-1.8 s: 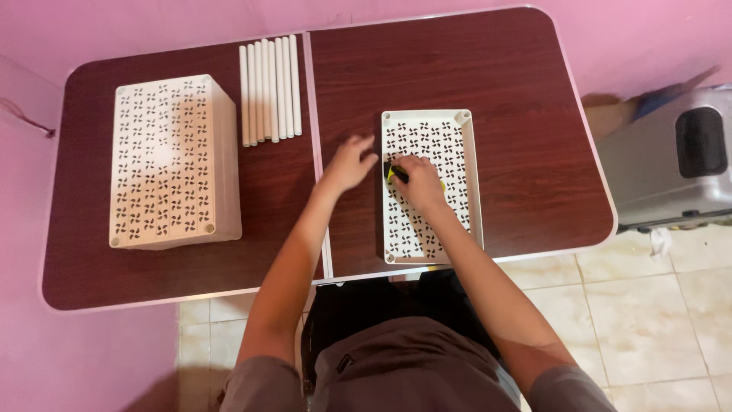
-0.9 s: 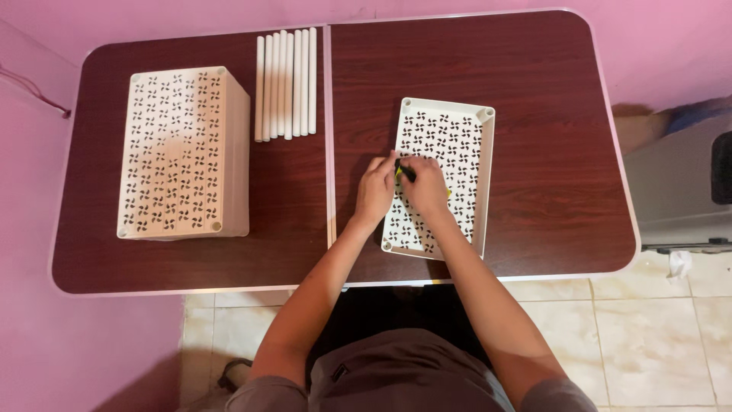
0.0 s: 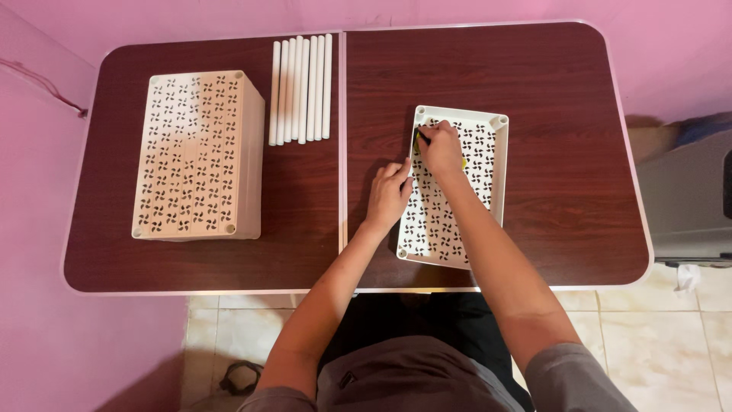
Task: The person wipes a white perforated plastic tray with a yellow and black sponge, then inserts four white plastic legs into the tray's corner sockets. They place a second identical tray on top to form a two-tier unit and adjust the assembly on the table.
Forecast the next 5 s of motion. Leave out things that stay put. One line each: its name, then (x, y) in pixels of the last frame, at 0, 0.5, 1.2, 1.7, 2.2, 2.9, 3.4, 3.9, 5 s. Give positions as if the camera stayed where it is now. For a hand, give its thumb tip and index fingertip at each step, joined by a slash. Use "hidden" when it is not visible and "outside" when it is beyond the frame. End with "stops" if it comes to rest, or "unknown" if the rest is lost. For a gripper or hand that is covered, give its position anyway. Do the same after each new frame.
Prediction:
white perforated plastic tray: (453, 188) (454, 186) (454, 186) (456, 182) (452, 184) (454, 182) (457, 183) (457, 193) (466, 198)
yellow and black sponge: (436, 148) (436, 181) (434, 184) (431, 223) (421, 240) (424, 206) (441, 153) (474, 134) (500, 136)
left hand: (412, 179)/(411, 159) (412, 179)/(412, 160) (409, 177)/(409, 160) (409, 179)/(409, 164) (398, 206)/(399, 190) (399, 206)/(403, 189) (413, 151)/(406, 134) (420, 128)/(430, 102) (413, 139)/(425, 113)
right hand: (420, 140)/(419, 128) (420, 179)/(416, 166) (419, 181)/(414, 167) (416, 227)/(409, 211) (407, 244)/(397, 231) (410, 203)/(411, 191) (429, 150)/(433, 137) (446, 132)/(447, 117) (474, 129)/(475, 118)

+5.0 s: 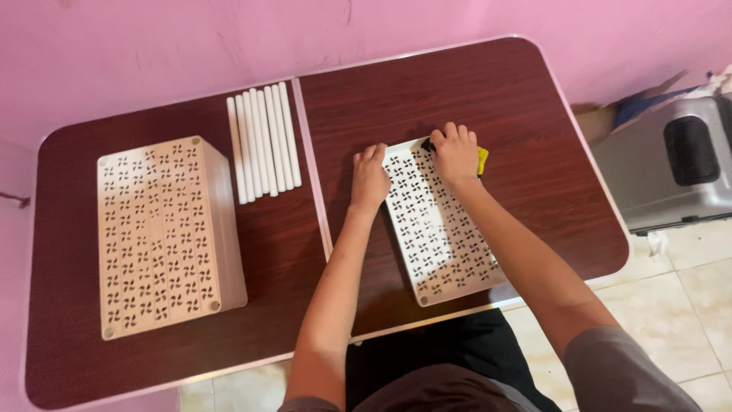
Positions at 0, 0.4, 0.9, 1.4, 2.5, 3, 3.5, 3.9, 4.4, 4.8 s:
white perforated plastic tray: (441, 217) (439, 217) (443, 214) (441, 215) (442, 206) (445, 212) (444, 224) (445, 220) (448, 218) (456, 210)
yellow and black sponge: (460, 153) (434, 160) (476, 157) (480, 153) (516, 224) (474, 199) (441, 161) (458, 167) (455, 161) (480, 170)
left hand: (378, 170)/(384, 144) (379, 170)/(384, 146) (377, 169)/(378, 146) (379, 171)/(381, 146) (378, 165)/(379, 142) (360, 186)/(353, 179) (392, 158)/(401, 137) (387, 160)/(401, 138) stops
right hand: (435, 151)/(433, 141) (413, 159)/(409, 148) (454, 152)/(450, 144) (455, 153)/(458, 150) (492, 218)/(492, 210) (458, 199)/(457, 177) (416, 172)/(406, 158) (436, 181)/(423, 161) (434, 179)/(426, 169) (454, 182)/(446, 171)

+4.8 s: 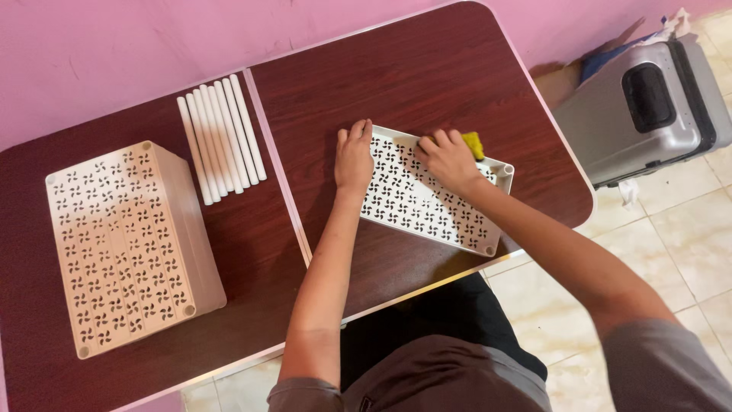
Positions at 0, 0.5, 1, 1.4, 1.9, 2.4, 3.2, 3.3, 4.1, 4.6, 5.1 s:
white perforated plastic tray: (435, 190) (425, 177) (418, 180) (424, 176) (422, 180) (420, 178) (427, 182) (429, 184) stops
yellow and black sponge: (455, 145) (515, 150) (531, 152) (516, 177) (520, 183) (513, 220) (404, 194) (395, 208) (387, 173) (375, 181) (376, 185)
left hand: (360, 148)/(369, 121) (352, 148)/(360, 119) (388, 142)/(384, 114) (470, 198)/(457, 154) (473, 209)/(456, 161) (472, 205)/(450, 158) (358, 211)/(334, 176) (355, 212)/(335, 176) (354, 214)/(339, 178) stops
right hand: (430, 161)/(421, 150) (488, 162)/(484, 160) (508, 153)/(507, 138) (495, 176)/(488, 169) (497, 178)/(498, 176) (497, 222)/(487, 216) (397, 201)/(389, 184) (394, 215)/(382, 197) (380, 178)/(371, 162) (371, 189)/(360, 174) (371, 195)/(357, 182)

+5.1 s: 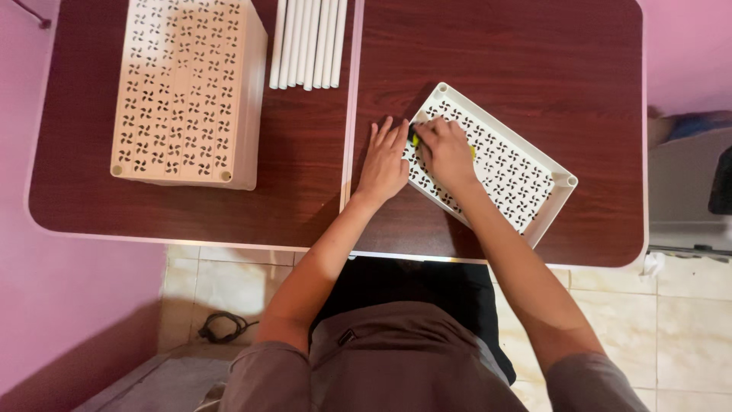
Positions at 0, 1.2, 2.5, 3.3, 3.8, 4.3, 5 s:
yellow and black sponge: (435, 143) (426, 182) (456, 133) (489, 149) (461, 178) (468, 156) (459, 190)
left hand: (401, 158)/(403, 122) (396, 155)/(406, 126) (404, 156)/(414, 148) (403, 151)/(405, 156) stops
right hand: (425, 150)/(418, 132) (425, 184)/(417, 165) (443, 133)/(447, 120) (480, 151)/(486, 132) (457, 187)/(449, 169) (458, 161)/(460, 142) (456, 198)/(452, 177)

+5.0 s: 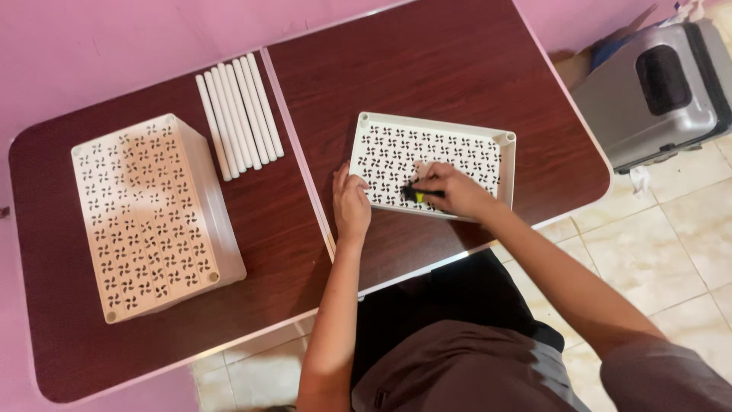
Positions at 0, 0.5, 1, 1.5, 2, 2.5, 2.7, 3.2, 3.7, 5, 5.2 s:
white perforated plastic tray: (431, 167) (435, 165) (429, 165) (431, 167) (430, 161) (430, 160) (428, 160) (429, 162) (431, 163) (425, 147) (425, 148)
yellow and black sponge: (428, 193) (465, 161) (462, 162) (463, 161) (462, 151) (446, 139) (427, 183) (452, 132) (447, 193) (420, 141) (431, 131)
left hand: (357, 183)/(362, 187) (421, 177)/(423, 165) (415, 171)/(417, 168) (455, 224)/(444, 221) (398, 198)/(389, 178) (403, 206)/(386, 184) (404, 203)/(385, 183) (405, 203)/(390, 185) (404, 202)/(389, 185) (415, 199)/(409, 200) (416, 198)/(408, 198)
right hand: (428, 201)/(416, 185) (461, 167)/(461, 149) (459, 168)/(459, 150) (459, 166)/(458, 149) (454, 156)/(455, 140) (432, 141)/(427, 127) (427, 192)/(411, 180) (433, 140)/(421, 127) (445, 202)/(425, 193) (411, 141)/(413, 125) (424, 132)/(426, 120)

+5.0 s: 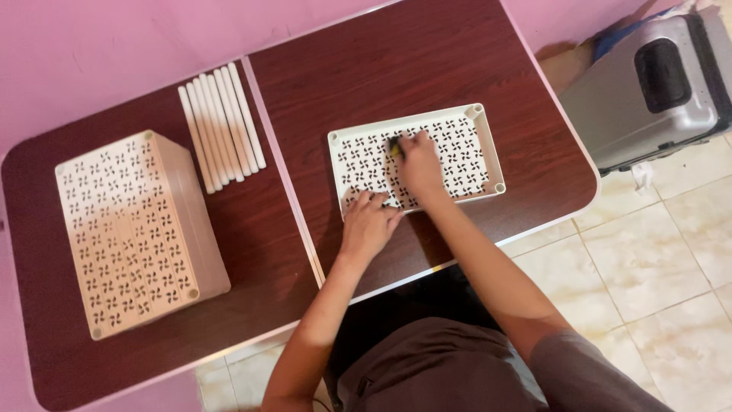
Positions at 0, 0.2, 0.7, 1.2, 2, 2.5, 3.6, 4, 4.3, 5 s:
white perforated plastic tray: (414, 160) (415, 161) (406, 165) (411, 167) (414, 165) (421, 165) (401, 170) (394, 177) (382, 178) (381, 177)
yellow and black sponge: (408, 154) (421, 144) (474, 143) (488, 190) (467, 137) (468, 135) (518, 181) (503, 171) (512, 164) (516, 148)
left hand: (401, 215)/(396, 216) (403, 214)/(395, 214) (400, 215)/(392, 214) (402, 215)/(394, 215) (406, 213)/(398, 213) (409, 217)/(402, 217) (387, 229)/(386, 227) (384, 237)/(380, 236) (375, 236)/(371, 234) (376, 235)/(374, 232)
right hand: (400, 155)/(401, 139) (413, 145)/(415, 133) (464, 136)/(462, 128) (475, 175)/(480, 172) (461, 133)/(460, 120) (462, 132)/(465, 116) (512, 169)/(519, 152) (497, 163)/(502, 146) (506, 154)/(511, 139) (509, 152)/(515, 126)

